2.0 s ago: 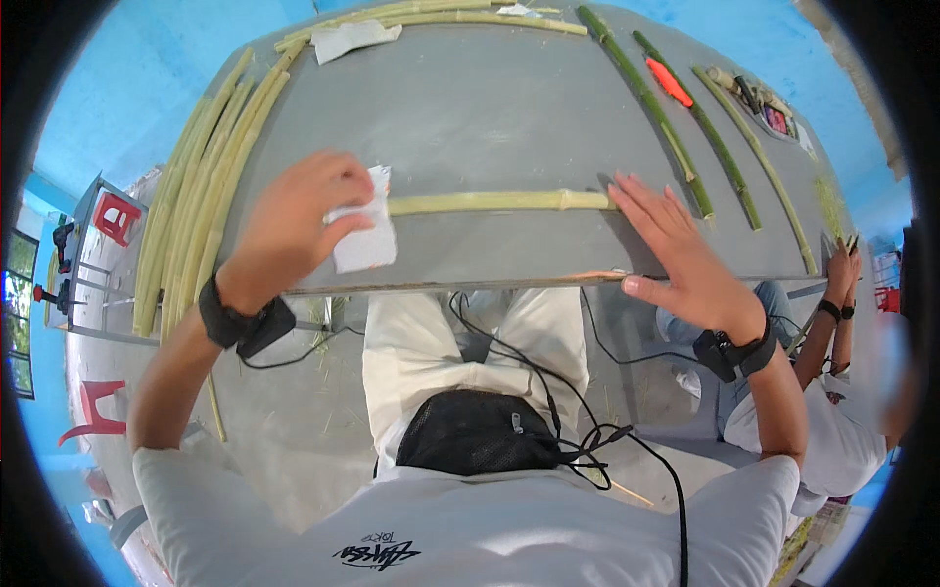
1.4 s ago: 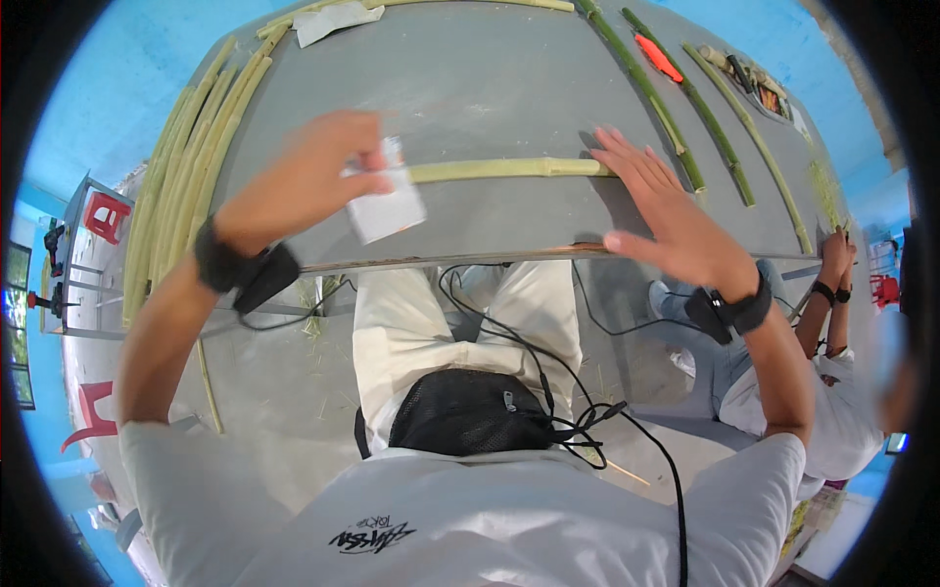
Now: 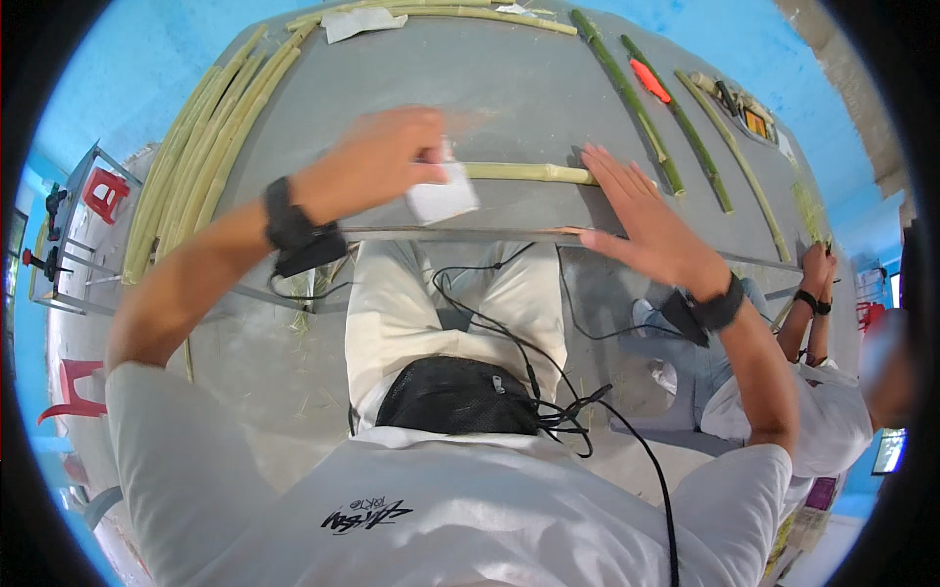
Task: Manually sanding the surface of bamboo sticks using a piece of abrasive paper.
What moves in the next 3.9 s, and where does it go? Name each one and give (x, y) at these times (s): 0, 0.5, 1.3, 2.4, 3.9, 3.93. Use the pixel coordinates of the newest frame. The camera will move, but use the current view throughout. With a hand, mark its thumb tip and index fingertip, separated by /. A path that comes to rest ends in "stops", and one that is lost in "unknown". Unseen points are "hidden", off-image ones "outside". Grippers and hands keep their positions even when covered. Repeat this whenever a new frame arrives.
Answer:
white piece of sandpaper: (444, 188) (506, 176) (516, 184) (364, 174) (393, 187) (373, 187)
pale peeled bamboo stick: (477, 172) (493, 161) (498, 159) (485, 168) (499, 180) (498, 181)
left hand: (439, 177)/(421, 162) (498, 164)/(483, 153) (507, 173)/(489, 155) (368, 169)/(357, 147) (396, 177)/(384, 156) (370, 181)/(355, 162)
right hand: (576, 236)/(586, 153) (571, 221)/(585, 145) (571, 199)/(576, 134) (591, 254)/(589, 167) (596, 274)/(602, 180) (600, 283)/(605, 188)

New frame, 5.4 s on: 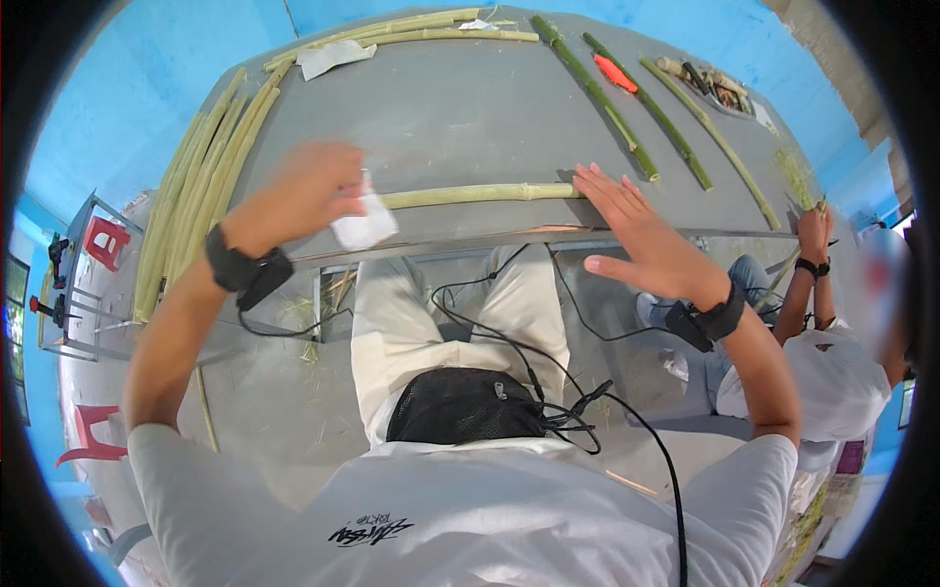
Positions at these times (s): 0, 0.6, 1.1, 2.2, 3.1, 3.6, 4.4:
white piece of sandpaper: (364, 214) (458, 190) (477, 182) (401, 212) (350, 214) (347, 209) (354, 217)
pale peeled bamboo stick: (463, 194) (481, 172) (491, 167) (464, 192) (464, 198) (465, 208) (468, 230)
left hand: (360, 211)/(346, 191) (456, 180)/(449, 162) (473, 172)/(467, 154) (393, 204)/(381, 184) (341, 220)/(332, 207) (329, 211)/(317, 189) (332, 225)/(327, 204)
right hand: (586, 263)/(578, 180) (559, 221)/(565, 150) (557, 207)/(567, 140) (577, 268)/(580, 173) (575, 262)/(584, 184) (571, 251)/(586, 186) (576, 253)/(597, 196)

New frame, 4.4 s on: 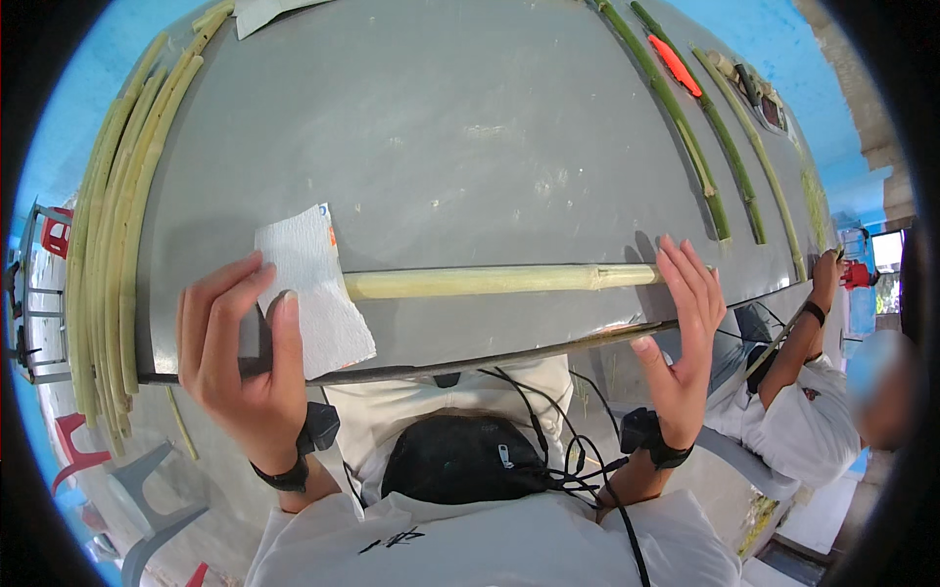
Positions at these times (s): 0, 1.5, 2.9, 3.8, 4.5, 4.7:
pale peeled bamboo stick: (477, 279) (480, 274) (477, 293) (482, 272) (473, 280) (472, 303)
left hand: (279, 304)/(266, 276) (268, 299)/(263, 277) (249, 318)/(245, 286) (245, 302)/(242, 270) (232, 307)/(232, 272) (242, 319)/(233, 279)
right hand: (624, 337)/(658, 255) (629, 341)/(668, 250) (639, 345)/(673, 257) (636, 342)/(677, 249) (643, 349)/(687, 252) (642, 348)/(686, 256)

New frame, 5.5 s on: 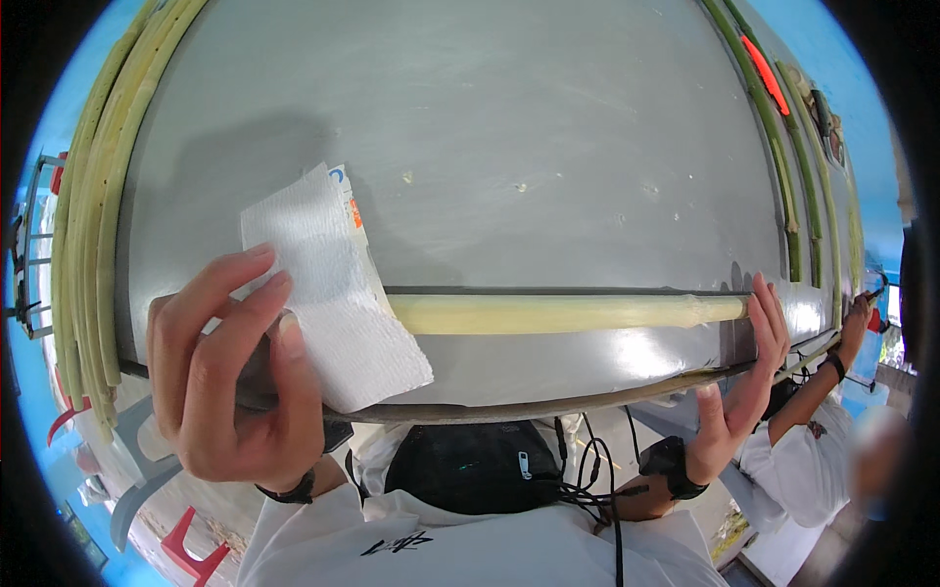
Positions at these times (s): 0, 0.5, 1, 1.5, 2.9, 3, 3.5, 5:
white piece of sandpaper: (332, 289) (321, 303) (312, 292) (337, 260) (597, 216) (609, 212) (424, 267) (423, 247)
pale peeled bamboo stick: (536, 313) (545, 367) (531, 307) (562, 238) (563, 165) (567, 156) (544, 222) (559, 233)
left hand: (274, 326)/(268, 280) (276, 384)/(266, 318) (297, 327)/(270, 277) (315, 273)/(301, 231) (577, 209)/(570, 177) (595, 201)/(588, 169) (423, 265)/(397, 225) (430, 243)/(387, 198)
right hand: (704, 382)/(751, 296) (705, 391)/(767, 307) (679, 379)/(736, 298) (702, 344)/(736, 270) (685, 268)/(697, 159) (688, 250)/(698, 145) (683, 345)/(719, 230) (686, 349)/(725, 233)

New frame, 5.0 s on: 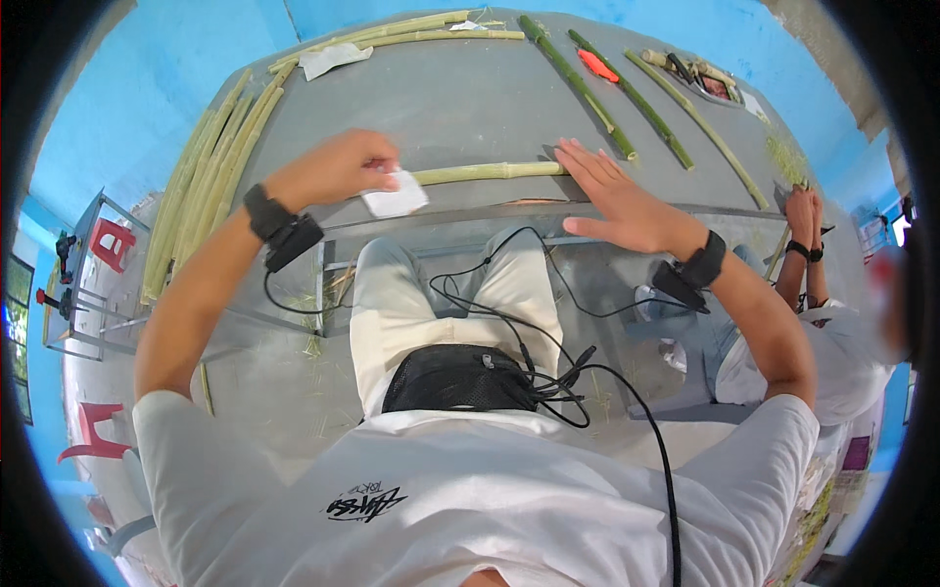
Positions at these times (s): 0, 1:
white piece of sandpaper: (395, 191) (417, 185)
left hand: (397, 185)/(378, 171) (422, 173)/(402, 160)

